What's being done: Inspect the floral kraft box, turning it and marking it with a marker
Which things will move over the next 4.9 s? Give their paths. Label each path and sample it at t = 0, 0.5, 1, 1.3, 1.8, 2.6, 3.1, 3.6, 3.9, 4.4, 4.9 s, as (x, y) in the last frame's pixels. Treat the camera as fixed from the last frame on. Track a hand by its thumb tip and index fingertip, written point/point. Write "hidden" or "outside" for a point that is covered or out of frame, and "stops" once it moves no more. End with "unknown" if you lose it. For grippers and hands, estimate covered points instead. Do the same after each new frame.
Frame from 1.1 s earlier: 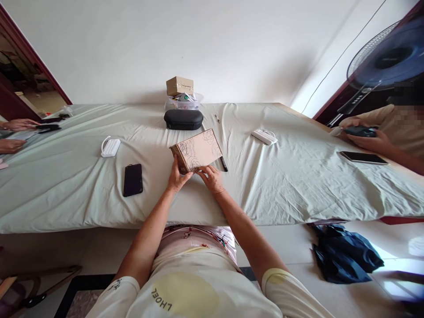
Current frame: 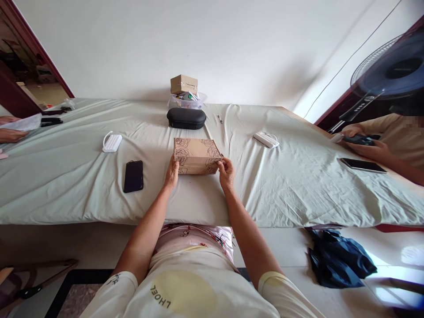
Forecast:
black marker: (225, 163) (225, 163) (225, 163) (225, 163) (225, 163) (224, 161) (240, 159) (205, 176) (188, 182) (196, 180) (188, 179)
left hand: (176, 161)/(177, 152) (168, 159)/(171, 155) (189, 166)/(168, 153) (194, 168)/(172, 156) (184, 169)/(172, 157) (174, 168)/(175, 166) (171, 169)/(176, 166) (170, 163)/(173, 153) (174, 162)/(177, 154) (179, 170)/(179, 154) (177, 169)/(179, 154)
right hand: (218, 161)/(218, 159) (211, 163)/(210, 164) (206, 165)/(214, 157) (198, 168)/(217, 157) (210, 167)/(215, 158) (221, 169)/(220, 165) (239, 160)/(241, 160) (208, 178)/(208, 175) (189, 185)/(188, 184) (196, 182)/(194, 181) (188, 184)/(185, 182)

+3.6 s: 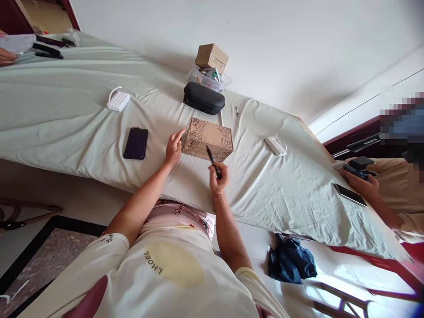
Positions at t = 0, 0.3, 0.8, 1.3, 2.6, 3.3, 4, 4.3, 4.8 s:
black marker: (214, 163) (194, 165) (202, 165) (192, 162) (237, 162) (243, 158) (237, 169) stops
dark smartphone: (136, 143) (136, 143) (136, 143) (136, 143) (136, 143) (141, 144) (168, 158) (171, 157) (190, 167)
left hand: (179, 140)/(184, 131) (183, 140)/(188, 133) (185, 150)/(189, 134) (183, 149)/(189, 134) (165, 141)/(162, 125) (149, 156)/(135, 139) (163, 163)/(159, 164) (165, 167)/(163, 160) (180, 179)/(181, 168)
right hand: (215, 166)/(215, 163) (193, 168)/(191, 166) (200, 167)/(198, 165) (191, 167)/(188, 164) (225, 167)/(229, 163) (230, 162)/(231, 156) (192, 172)/(189, 167) (197, 172)/(193, 169) (189, 192)/(189, 181)

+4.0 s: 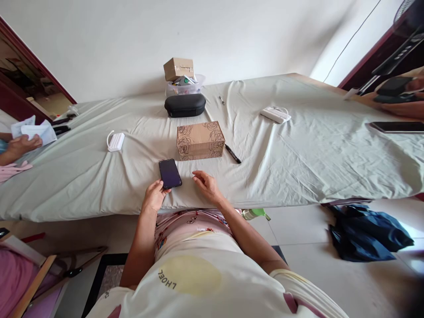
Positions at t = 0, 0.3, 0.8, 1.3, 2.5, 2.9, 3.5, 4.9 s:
dark smartphone: (170, 173) (171, 171) (189, 173) (189, 174) (143, 177) stops
left hand: (164, 180)/(163, 181) (167, 183)/(165, 176) (182, 188)/(182, 178) (182, 189)/(181, 178) (166, 150)/(163, 146) (184, 147)/(181, 142) (185, 159)/(177, 143) (193, 152)/(171, 145)
right hand: (194, 177)/(191, 174) (197, 175)/(195, 174) (196, 197)/(194, 187) (196, 194)/(194, 189) (223, 134)/(222, 135) (222, 145)/(223, 140) (220, 146)/(223, 144) (206, 153)/(218, 151)

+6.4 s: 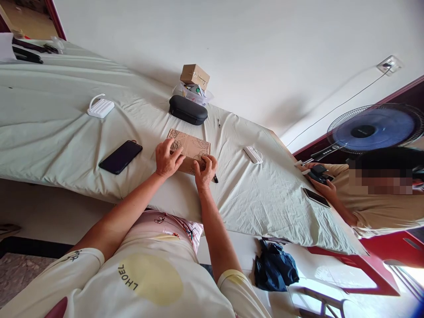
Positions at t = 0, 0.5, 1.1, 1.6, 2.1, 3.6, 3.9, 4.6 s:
floral kraft cardboard box: (188, 150) (186, 148) (189, 148) (189, 147) (191, 144) (192, 143) (195, 143) (188, 150)
left hand: (184, 155)/(182, 149) (178, 152)/(179, 143) (186, 161)/(185, 148) (176, 152)/(180, 144) (174, 150)/(176, 143) (180, 159)/(180, 162) (183, 159)/(180, 156) (173, 148)/(170, 142)
right hand: (195, 160)/(201, 157) (192, 163)/(191, 159) (199, 161)/(199, 156) (204, 160)/(202, 161) (206, 160)/(207, 158) (199, 160)/(204, 152) unknown

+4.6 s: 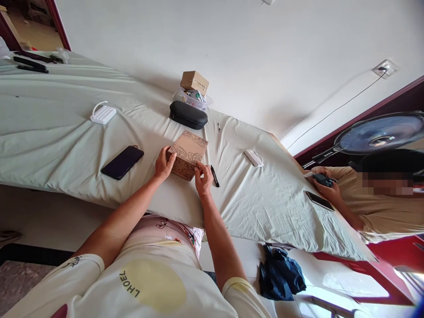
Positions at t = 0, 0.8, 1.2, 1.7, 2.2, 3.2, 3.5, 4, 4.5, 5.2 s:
left hand: (174, 153)/(171, 147) (187, 164)/(186, 157) (172, 157)/(173, 148) (173, 162)/(170, 153) (175, 154)/(173, 146) (174, 155)/(167, 147) (173, 152)/(171, 148) (179, 156)/(178, 147) (181, 160)/(184, 153) (180, 159)/(183, 153)
right hand: (197, 168)/(195, 162) (197, 167)/(196, 159) (210, 165)/(213, 163) (201, 170)/(207, 163) (217, 167)/(219, 162) (203, 167)/(211, 160) (210, 165)/(212, 162) (192, 171)/(190, 165) (213, 165)/(212, 163) (183, 173)/(179, 170)

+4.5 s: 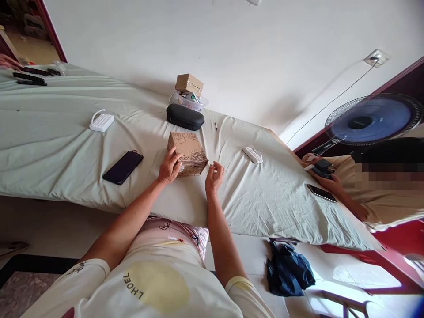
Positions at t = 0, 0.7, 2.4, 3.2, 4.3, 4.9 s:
black marker: (214, 178) (214, 178) (214, 178) (214, 178) (222, 172) (222, 175)
left hand: (180, 162)/(182, 155) (179, 161)/(181, 155) (175, 167)/(170, 150) (175, 159)/(169, 148) (169, 164)/(168, 159) (166, 165)/(166, 161)
right hand: (212, 165)/(211, 163) (183, 174)/(179, 172) (204, 172)/(211, 161) (208, 168)/(216, 156) (217, 177)/(218, 171) (204, 177)/(202, 173)

